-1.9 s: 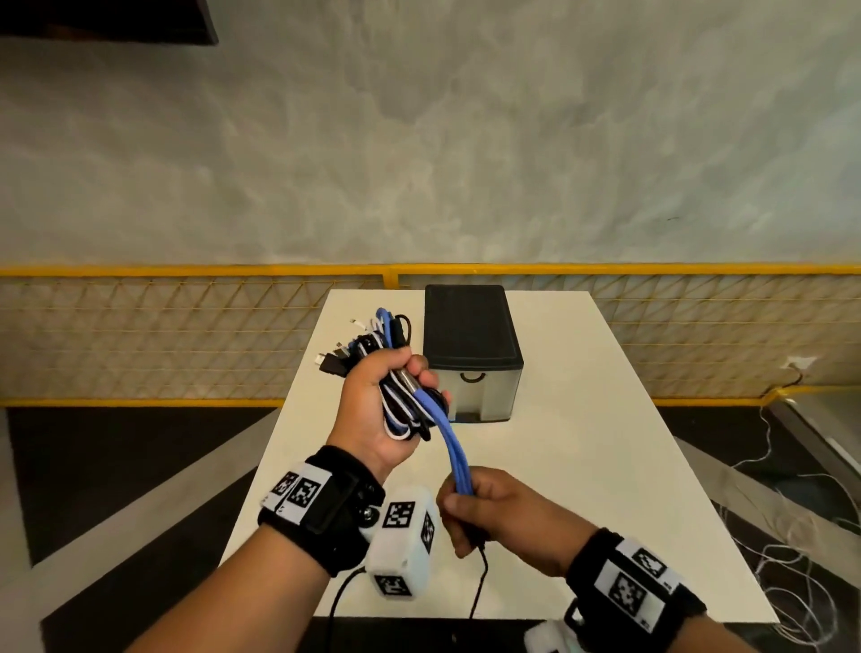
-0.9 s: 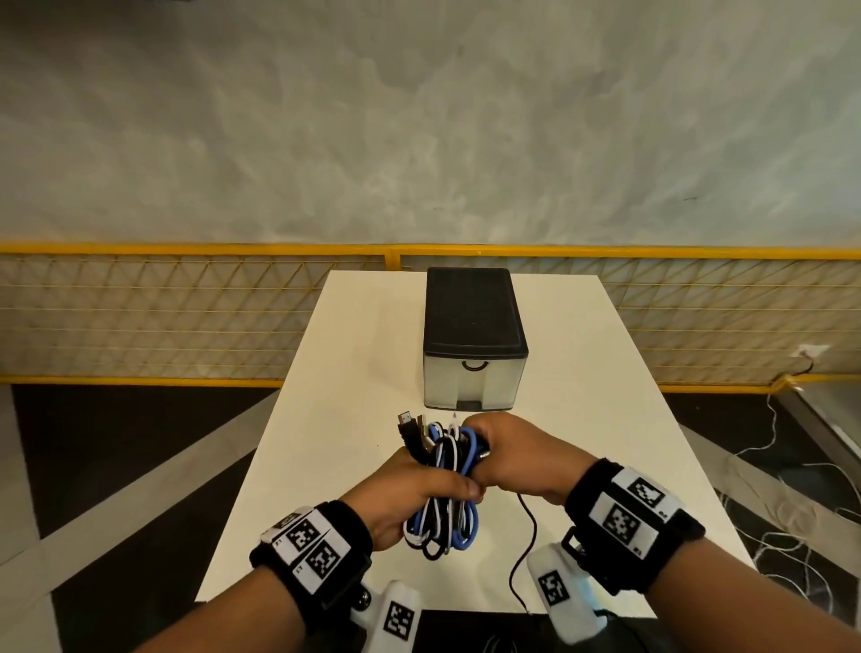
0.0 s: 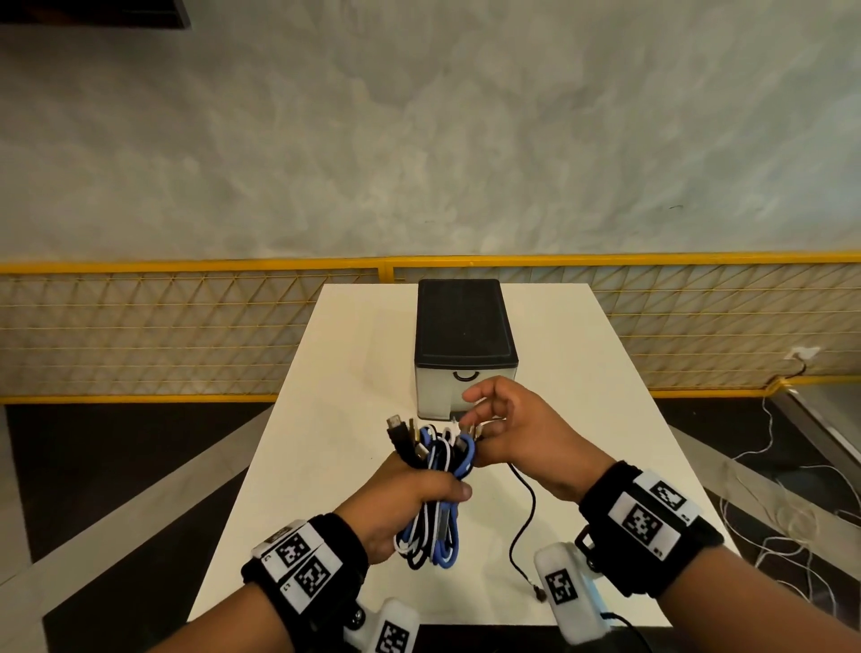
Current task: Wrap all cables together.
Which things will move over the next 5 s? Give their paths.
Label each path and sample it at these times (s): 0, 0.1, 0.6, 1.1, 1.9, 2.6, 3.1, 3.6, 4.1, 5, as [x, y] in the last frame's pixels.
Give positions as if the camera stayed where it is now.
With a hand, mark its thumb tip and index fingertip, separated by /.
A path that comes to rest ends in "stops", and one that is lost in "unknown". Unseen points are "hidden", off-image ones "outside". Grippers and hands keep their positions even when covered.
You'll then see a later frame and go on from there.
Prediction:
bundle of blue, black and white cables: [433, 491] [425, 458] [439, 431] [440, 435] [421, 421] [438, 465] [419, 445] [414, 424] [428, 446] [435, 484]
left hand: [468, 492]/[474, 471] [453, 457]/[452, 445] [459, 420]/[465, 421] [459, 417]/[477, 413] [449, 408]/[447, 394] [466, 461]/[477, 445] [443, 438]/[445, 427] [436, 413]/[437, 401] [452, 439]/[451, 436] [460, 480]/[481, 451]
right hand: [468, 456]/[462, 406] [472, 433]/[471, 411] [474, 446]/[458, 433] [473, 450]/[453, 440] [484, 465]/[464, 490] [484, 417]/[457, 418] [475, 417]/[455, 434] [451, 452]/[427, 441] [461, 459]/[457, 478] [415, 464]/[421, 427]

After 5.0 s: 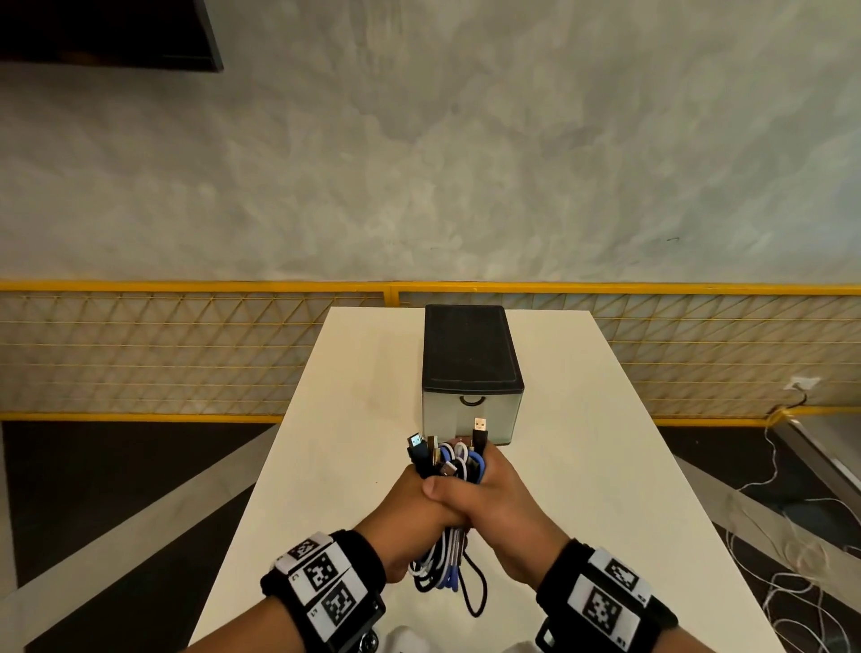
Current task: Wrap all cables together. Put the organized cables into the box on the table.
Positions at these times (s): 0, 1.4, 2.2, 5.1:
bundle of blue, black and white cables: [448, 509] [459, 408] [459, 404] hidden
translucent plastic drawer with black handle: [471, 415] [495, 410] [492, 431] [495, 463]
left hand: [472, 506]/[493, 477] [476, 413]/[479, 391] [476, 410]/[474, 409] unknown
right hand: [429, 488]/[434, 451] [466, 438]/[471, 396] [481, 501]/[471, 461] unknown

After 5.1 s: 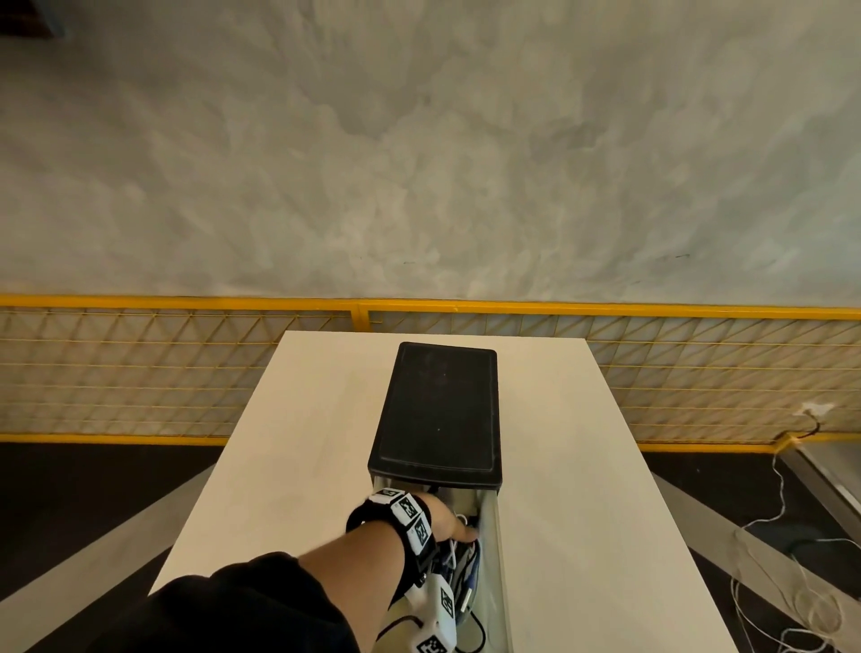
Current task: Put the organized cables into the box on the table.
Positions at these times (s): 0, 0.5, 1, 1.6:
translucent plastic drawer with black handle: [471, 579] [471, 579] [471, 579] [462, 512]

